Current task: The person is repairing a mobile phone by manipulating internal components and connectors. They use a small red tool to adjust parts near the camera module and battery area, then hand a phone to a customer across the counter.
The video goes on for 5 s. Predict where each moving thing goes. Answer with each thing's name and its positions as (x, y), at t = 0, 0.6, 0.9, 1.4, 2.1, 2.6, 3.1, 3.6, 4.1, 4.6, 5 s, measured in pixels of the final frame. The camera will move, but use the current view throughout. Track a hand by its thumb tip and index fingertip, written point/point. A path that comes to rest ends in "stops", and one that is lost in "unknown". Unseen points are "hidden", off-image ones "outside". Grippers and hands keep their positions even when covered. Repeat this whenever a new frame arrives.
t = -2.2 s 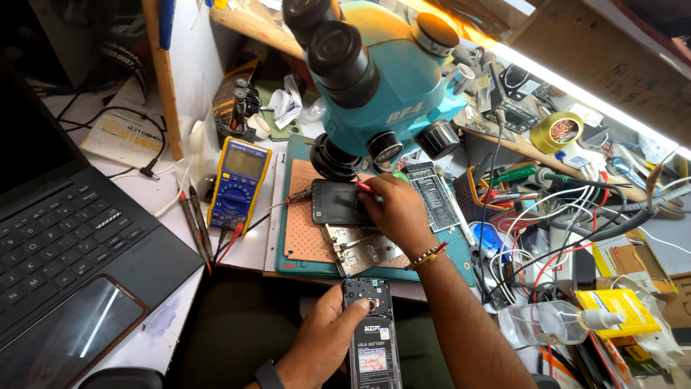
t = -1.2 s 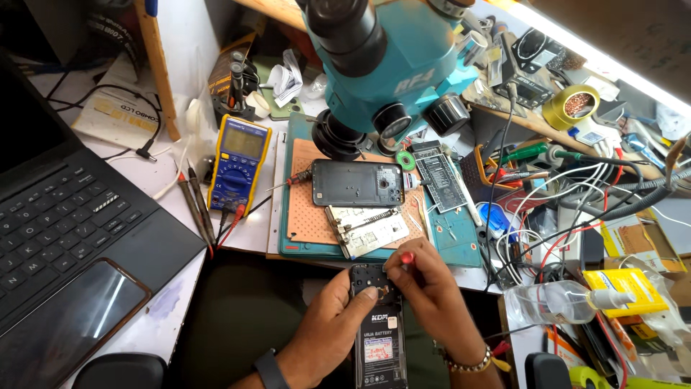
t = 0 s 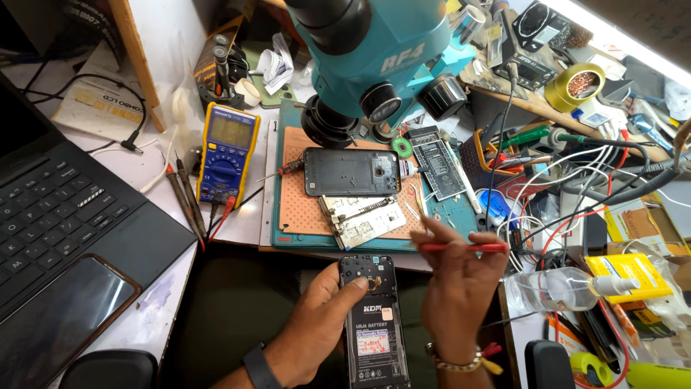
small red screwdriver: (458, 247) (430, 249) (427, 250) (422, 266) (410, 251) (405, 251) (432, 205) (349, 156) (343, 159) (414, 237) (400, 261)
left hand: (363, 281)/(376, 277) (364, 285)/(377, 281) (364, 284)/(376, 282) (366, 287)/(378, 283) (364, 286)/(375, 283) (364, 285)/(373, 282) (368, 285)/(379, 282) (362, 284)/(374, 276) (359, 282)/(373, 275) (369, 284)/(380, 277) (374, 291)/(385, 281)
right hand: (456, 242)/(471, 230) (425, 248)/(469, 224) (417, 253)/(459, 227) (396, 267)/(450, 245) (400, 268)/(436, 236) (396, 266)/(430, 234) (416, 206)/(426, 170) (345, 161)/(350, 155) (351, 169)/(357, 155) (399, 250)/(399, 248) (382, 264)/(381, 259)

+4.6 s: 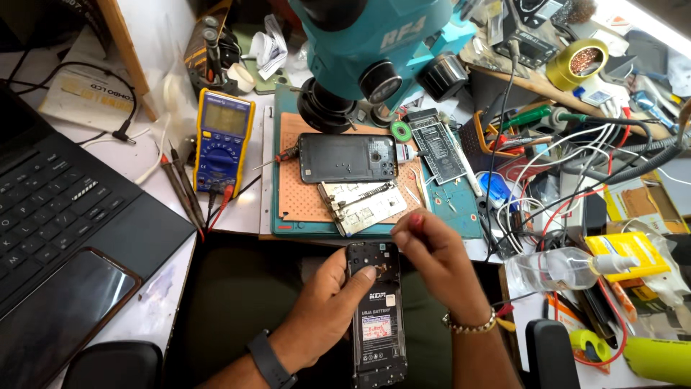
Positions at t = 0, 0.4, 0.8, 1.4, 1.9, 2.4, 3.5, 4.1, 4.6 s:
small red screwdriver: (415, 223) (401, 247) (399, 255) (445, 227) (434, 236) (430, 238) (406, 233) (397, 234) (404, 227)
right hand: (401, 236)/(400, 234) (383, 251)/(382, 246) (385, 258)/(385, 249) (451, 222)/(459, 205) (423, 235)/(470, 211) (418, 236)/(463, 212) (394, 246)/(433, 208) (383, 250)/(412, 213) (394, 237)/(428, 199)

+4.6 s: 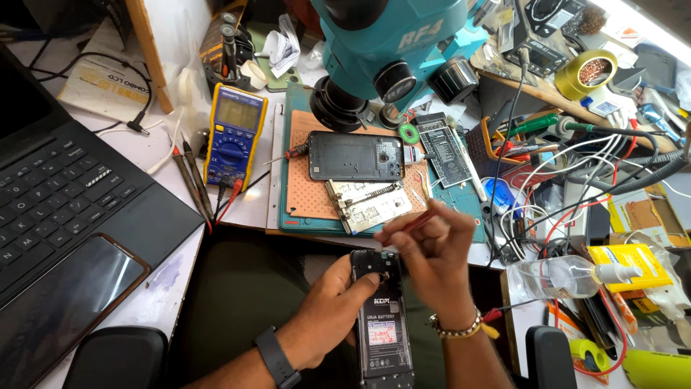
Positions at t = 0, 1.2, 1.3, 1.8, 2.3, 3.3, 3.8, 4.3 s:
small red screwdriver: (409, 226) (346, 163) (342, 165) (434, 207) (425, 271) (424, 283) (438, 274) (430, 278)
right hand: (398, 235)/(435, 198) (344, 169)/(350, 163) (346, 171)/(349, 163) (419, 215)/(414, 216) (403, 272)/(403, 268) stops

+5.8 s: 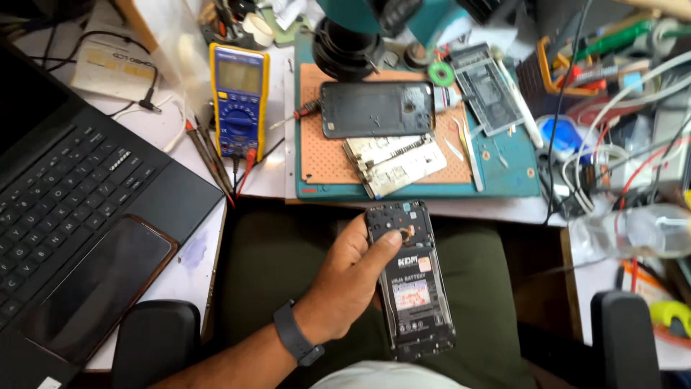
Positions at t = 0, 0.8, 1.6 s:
opened phone with exposed battery: (409, 278) (399, 260) (407, 278)
left hand: (396, 235)/(409, 230) (392, 217)/(405, 211) (397, 230)/(408, 229)
right hand: (564, 258)/(571, 215) (484, 262)/(474, 237) (489, 165)/(484, 144)

